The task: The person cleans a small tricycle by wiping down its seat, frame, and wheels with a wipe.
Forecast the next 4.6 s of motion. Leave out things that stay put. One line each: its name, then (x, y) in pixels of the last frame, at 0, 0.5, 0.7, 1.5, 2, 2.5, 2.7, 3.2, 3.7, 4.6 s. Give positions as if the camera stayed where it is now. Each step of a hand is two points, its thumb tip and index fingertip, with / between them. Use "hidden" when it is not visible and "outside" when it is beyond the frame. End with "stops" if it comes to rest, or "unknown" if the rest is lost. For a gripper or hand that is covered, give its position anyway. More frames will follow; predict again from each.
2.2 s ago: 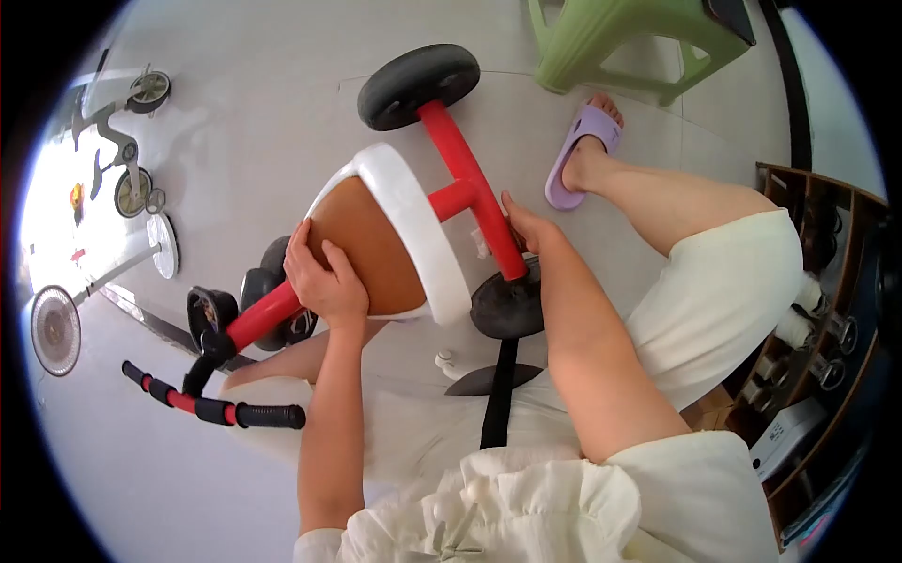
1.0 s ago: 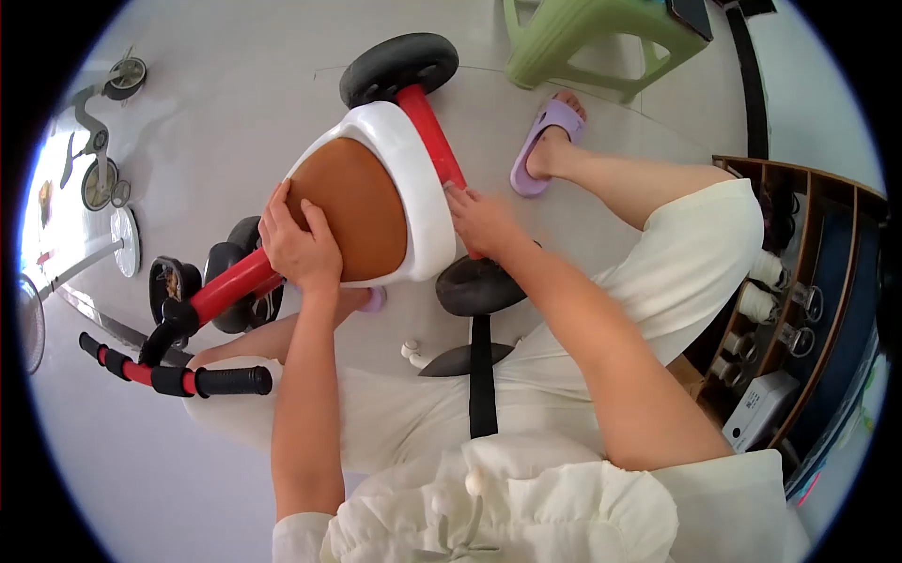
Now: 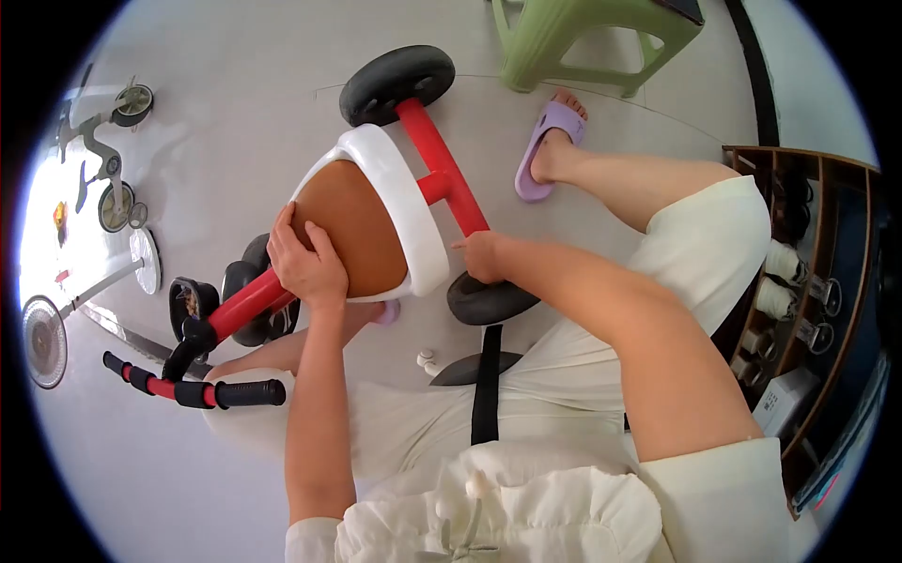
crumpled wet wipe: (459, 230) (468, 259) (471, 271) (487, 273) (489, 264) (501, 239) (498, 256) (474, 202) (460, 183) (432, 158)
right hand: (488, 276)/(487, 270) (484, 271)/(487, 267) (488, 271)/(491, 267) (491, 266)/(489, 265) (487, 260)/(489, 261) (491, 230)/(491, 230) (497, 255)/(498, 260) (470, 202)/(460, 205) (450, 214)/(457, 182) (448, 183)/(430, 162)

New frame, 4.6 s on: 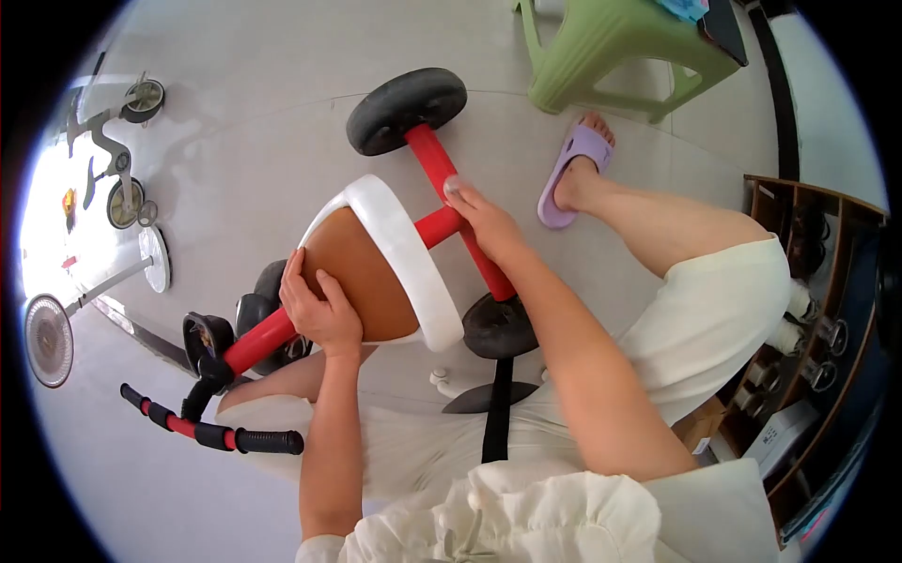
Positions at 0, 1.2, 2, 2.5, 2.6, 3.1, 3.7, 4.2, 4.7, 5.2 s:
crumpled wet wipe: (451, 186) (463, 184) (496, 230) (459, 193) (479, 215) (474, 199) (439, 208) (486, 218) (470, 224) (448, 256)
left hand: (319, 273)/(300, 251) (317, 271)/(299, 248) (318, 273)/(300, 249) (318, 272)/(300, 249) (318, 273)/(300, 251) (321, 275)/(301, 251) (322, 275)/(302, 250) (322, 272)/(304, 248) (317, 279)/(301, 258) (471, 355)/(460, 349)
right hand: (468, 214)/(450, 191) (468, 164)/(462, 168) (487, 215)/(494, 228) (459, 189)/(457, 197) (480, 200)/(479, 210) (467, 187)/(455, 195) (460, 173)/(444, 189) (487, 205)/(489, 212) (468, 254)/(467, 226) (450, 259)/(453, 249)

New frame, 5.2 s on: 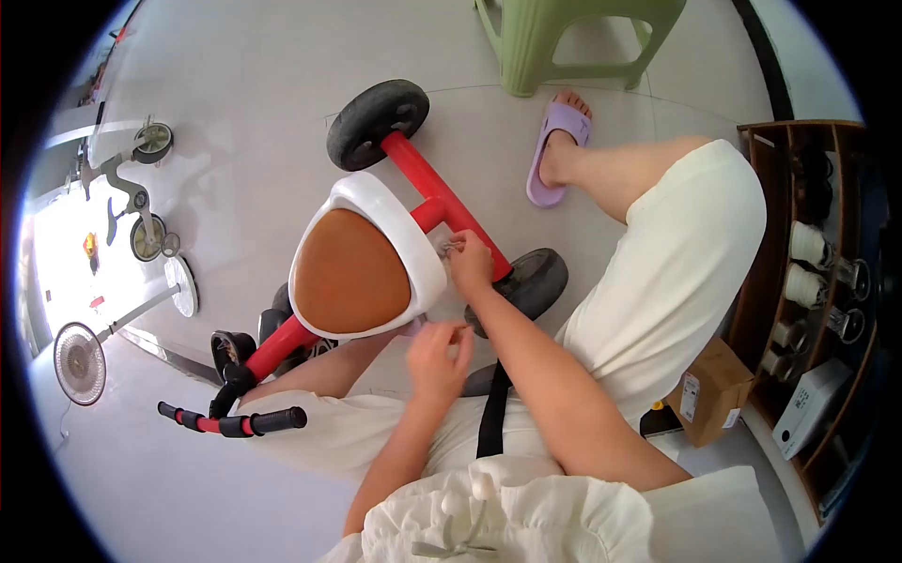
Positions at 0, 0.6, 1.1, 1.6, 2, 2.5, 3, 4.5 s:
crumpled wet wipe: (447, 246) (455, 244) (447, 235) (451, 230) (458, 224) (452, 224) hidden (467, 232)
left hand: (468, 334)/(458, 329) (453, 246)/(446, 239) (441, 230)/(437, 225) (457, 232)/(453, 225) (467, 230)/(461, 218) (455, 234)/(450, 221) (443, 232)/(442, 225) (453, 227)/(450, 218)
right hand: (449, 249)/(451, 239) (462, 243)/(464, 243) (476, 222)/(484, 203) (471, 226)/(478, 208) (472, 225)/(478, 208) (461, 232)/(468, 214) (462, 232)/(469, 213) (476, 205)/(474, 202)

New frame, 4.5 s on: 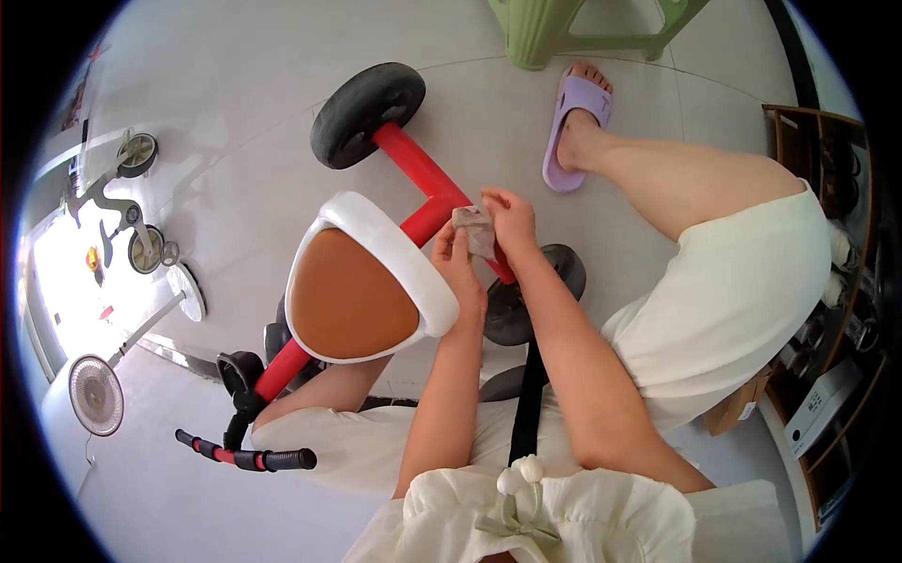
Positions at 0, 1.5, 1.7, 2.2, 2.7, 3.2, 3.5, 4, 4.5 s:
crumpled wet wipe: (475, 229) (463, 232) (515, 175) (489, 217) (504, 254) (526, 260) (473, 200) hidden hidden
left hand: (459, 227)/(455, 215) (469, 247)/(441, 231) (518, 299)/(513, 281) (339, 292)/(299, 274) (336, 281)/(298, 267) stops
right hand: (483, 197)/(481, 193) (471, 235)/(462, 223) (512, 179)/(516, 172) (486, 219)/(484, 217) (503, 249)/(509, 245) (517, 249)/(521, 245) (474, 196)/(472, 192) (417, 188)/(416, 192) (409, 215)/(411, 211)

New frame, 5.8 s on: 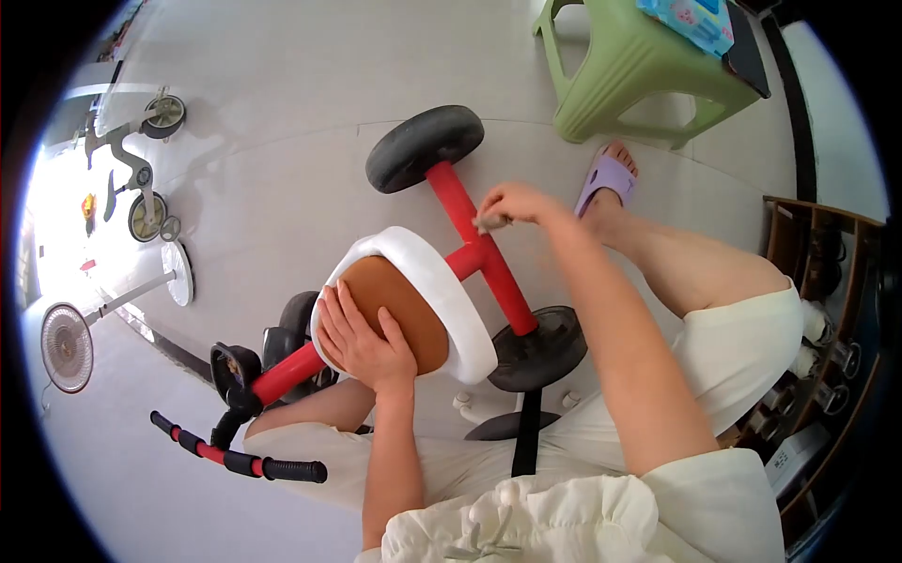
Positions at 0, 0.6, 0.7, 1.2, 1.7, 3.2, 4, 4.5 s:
crumpled wet wipe: (489, 222) (468, 205) (482, 226) (451, 162) (434, 175) (458, 171) (424, 174) (468, 165)
right hand: (490, 227)/(490, 228) (469, 212)/(466, 201) (477, 228)/(476, 219) (437, 184)/(442, 160) (443, 207)/(429, 187) (457, 173)/(453, 167) (431, 201)/(429, 188) (471, 182)/(466, 168)

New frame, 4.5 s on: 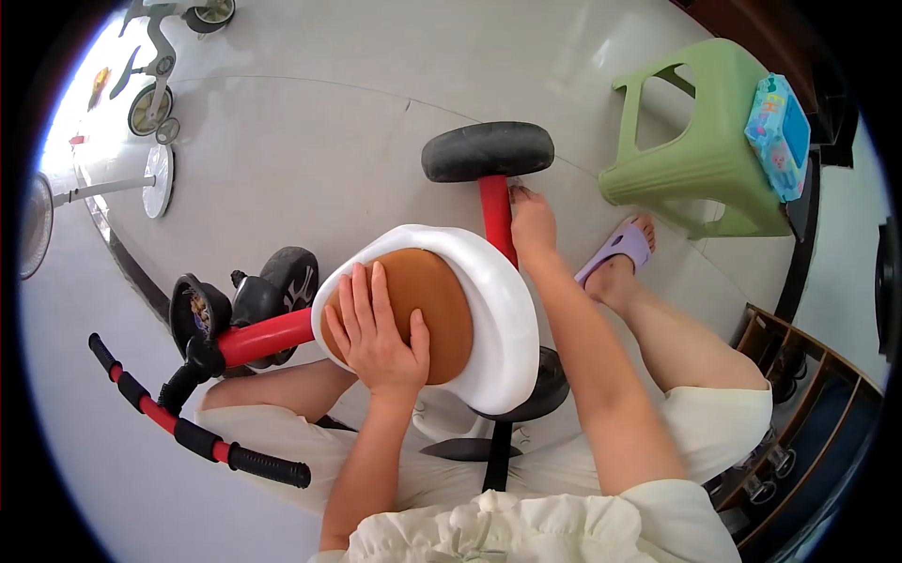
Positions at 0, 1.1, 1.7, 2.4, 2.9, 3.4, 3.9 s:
red tricycle with brown and white seat: (409, 318) (409, 324) (415, 321) (432, 318) (431, 319) (437, 322) (429, 322)
crumpled wet wipe: (516, 187) (511, 179) (531, 207) (486, 174) (485, 173) (529, 182) (527, 182)
left hand: (414, 311)/(373, 268) (421, 318)/(386, 272) stops
right hand: (513, 206)/(511, 189) (508, 191)/(507, 175) (538, 196)/(531, 190) (514, 177)/(506, 173) (509, 170)/(501, 164) (531, 173)/(524, 167) (543, 178)/(535, 170)

